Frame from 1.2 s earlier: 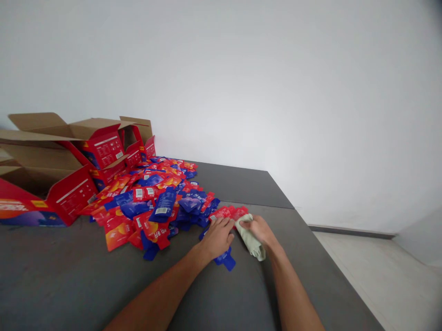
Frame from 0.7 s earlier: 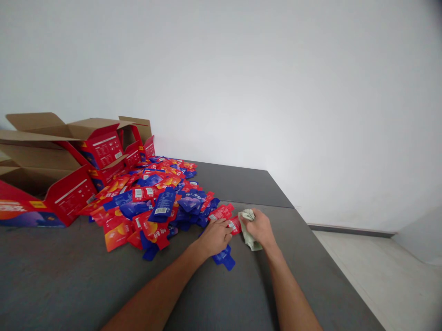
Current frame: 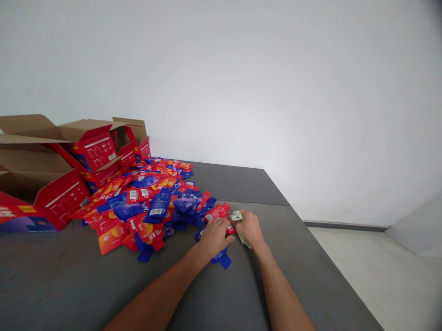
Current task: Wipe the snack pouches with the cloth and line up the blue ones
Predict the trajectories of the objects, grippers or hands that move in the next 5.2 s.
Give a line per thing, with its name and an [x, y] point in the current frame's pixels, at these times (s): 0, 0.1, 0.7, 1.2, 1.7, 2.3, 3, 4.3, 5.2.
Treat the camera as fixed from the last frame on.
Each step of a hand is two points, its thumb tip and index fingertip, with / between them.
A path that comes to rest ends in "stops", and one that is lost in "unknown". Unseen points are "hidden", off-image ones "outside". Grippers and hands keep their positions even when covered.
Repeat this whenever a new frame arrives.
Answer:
pale green cloth: [240, 228] [237, 231] [236, 227] [245, 226] [232, 235] [237, 228] [205, 235] [68, 235] [35, 259]
red and orange snack pouch: [230, 229] [229, 229] [225, 227] [230, 225] hidden hidden [238, 220] stops
left hand: [232, 236]/[231, 229] [232, 234]/[230, 228] [221, 220]/[223, 220] [223, 231]/[223, 229] [222, 230]/[224, 228] [227, 223]/[229, 227] [197, 239]/[197, 219] [34, 253]/[44, 232] [57, 240]/[72, 225]
right hand: [239, 220]/[236, 218] [236, 222]/[233, 220] [236, 217]/[233, 212] [245, 215]/[243, 213] [230, 223]/[227, 223] [236, 211]/[237, 215] [206, 235]/[220, 218] [39, 258]/[50, 240] [79, 253]/[79, 232]

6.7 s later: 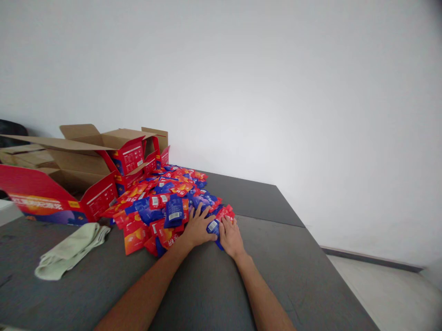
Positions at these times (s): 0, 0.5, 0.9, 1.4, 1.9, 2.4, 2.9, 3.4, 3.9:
blue snack pouch: [215, 230] [214, 238] [218, 257] [215, 266] [213, 259] [215, 223] [222, 229] [220, 231] [222, 225]
red and orange snack pouch: [229, 217] [227, 220] [228, 227] [226, 236] [223, 241] stops
red snack pouch with barcode: [222, 212] [220, 218] [222, 218] [225, 224] [223, 227] hidden hidden hidden hidden
left hand: [216, 238]/[216, 218] [210, 242]/[212, 220] [219, 236]/[225, 227] [219, 246]/[226, 233] [203, 258]/[216, 245] [212, 227]/[214, 224] [220, 237]/[219, 232] [217, 224]/[223, 232] [222, 226]/[223, 230]
right hand: [222, 225]/[222, 217] [221, 235]/[220, 226] [228, 235]/[232, 225] [231, 233]/[234, 221] [232, 235]/[233, 223] [233, 221]/[224, 220] [232, 221]/[227, 224] [223, 226]/[224, 220] [226, 225]/[224, 226]

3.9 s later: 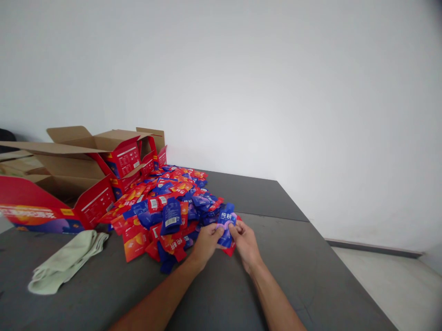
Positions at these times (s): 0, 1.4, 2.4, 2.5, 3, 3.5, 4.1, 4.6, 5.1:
blue snack pouch: [226, 225] [246, 216] [252, 218] stops
blue snack pouch: hidden [218, 215] [216, 215] [216, 216] [224, 227] [226, 230] [225, 238] [227, 233] [226, 227]
red and orange snack pouch: [230, 248] [223, 241] [204, 269] stops
red snack pouch with barcode: hidden [221, 228] hidden hidden [212, 243] [212, 243] [212, 243] [212, 243] hidden
left hand: [226, 227]/[228, 231] [225, 250]/[227, 236] [212, 231]/[214, 234] [211, 229]/[214, 232] [217, 219]/[218, 215] [222, 224]/[223, 225] [223, 233]/[223, 233] [222, 225]/[220, 219] [223, 231]/[221, 220]
right hand: [230, 225]/[228, 226] [242, 225]/[240, 218] [228, 216]/[227, 207] [231, 214]/[229, 208] [238, 223]/[234, 221] [240, 220]/[237, 228] [229, 234]/[228, 233] [231, 228]/[231, 234] [232, 229]/[230, 225]

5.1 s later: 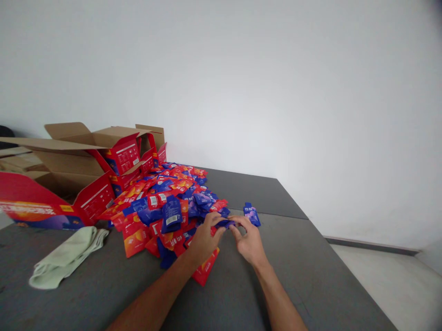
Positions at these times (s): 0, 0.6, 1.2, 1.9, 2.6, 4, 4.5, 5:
blue snack pouch: [225, 223] [225, 236] [225, 254] [224, 255] [222, 246] [220, 221] [221, 251] [224, 254]
left hand: [223, 228]/[221, 217] [225, 232]/[230, 230] [224, 236]/[223, 238] [224, 231]/[224, 235] [226, 230]/[222, 219] [217, 220]/[212, 214] [227, 235]/[225, 238] [224, 229]/[224, 229]
right hand: [231, 226]/[229, 222] [230, 231]/[226, 224] [231, 237]/[228, 236] [227, 233]/[228, 236] [228, 226]/[233, 217] [228, 227]/[228, 233] [229, 226]/[231, 222] [229, 225]/[227, 225]

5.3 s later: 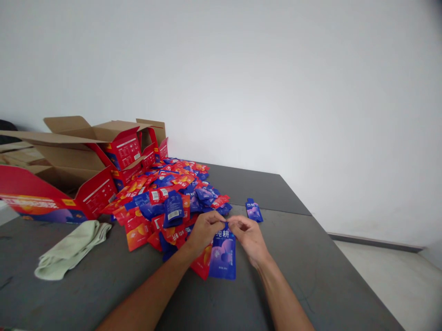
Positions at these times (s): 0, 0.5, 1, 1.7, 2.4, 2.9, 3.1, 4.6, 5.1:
blue snack pouch: [253, 211] [253, 211] [253, 211] [253, 211] [255, 210] [256, 209] [257, 209] [264, 211] [264, 211]
blue snack pouch: [223, 254] [226, 226] [226, 232] [237, 230] [240, 207] [247, 208] [248, 207] [255, 210] [255, 210]
left hand: [225, 225]/[225, 225] [228, 225]/[224, 216] [225, 220]/[225, 217] [237, 239]/[230, 228] [243, 213]/[238, 202] [250, 214]/[250, 210] [251, 218]/[253, 213] [223, 213]/[226, 212] [212, 208]/[216, 209]
right hand: [229, 223]/[227, 224] [235, 216]/[235, 218] [234, 216]/[232, 217] [242, 213]/[242, 222] [260, 218]/[256, 208] [254, 223]/[255, 212] [256, 221]/[254, 213] [252, 226]/[243, 212] [232, 217]/[227, 211]

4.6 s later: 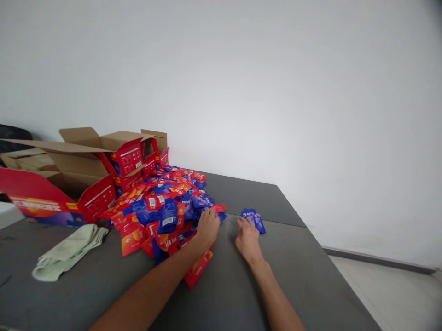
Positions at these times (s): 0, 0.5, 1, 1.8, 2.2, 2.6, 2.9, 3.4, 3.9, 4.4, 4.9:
blue snack pouch: [221, 216] [214, 221] [214, 214] [207, 228] [211, 237] [206, 234] [223, 224] [240, 216] stops
left hand: [216, 221]/[220, 221] [205, 216]/[210, 217] [211, 220]/[212, 218] [210, 219]/[209, 222] [211, 217]/[210, 227] [207, 214]/[206, 224] [220, 233]/[216, 214] [240, 224]/[244, 221] [245, 229]/[246, 222] [245, 230]/[244, 222] [218, 220]/[222, 217]
right hand: [244, 236]/[236, 222] [224, 226]/[220, 220] [216, 225]/[215, 228] [211, 233]/[213, 237] [217, 226]/[218, 234] [209, 238]/[212, 240] [223, 228]/[223, 226] [256, 233]/[253, 221] [256, 232]/[251, 221] [256, 232]/[253, 219] [238, 229]/[233, 221]

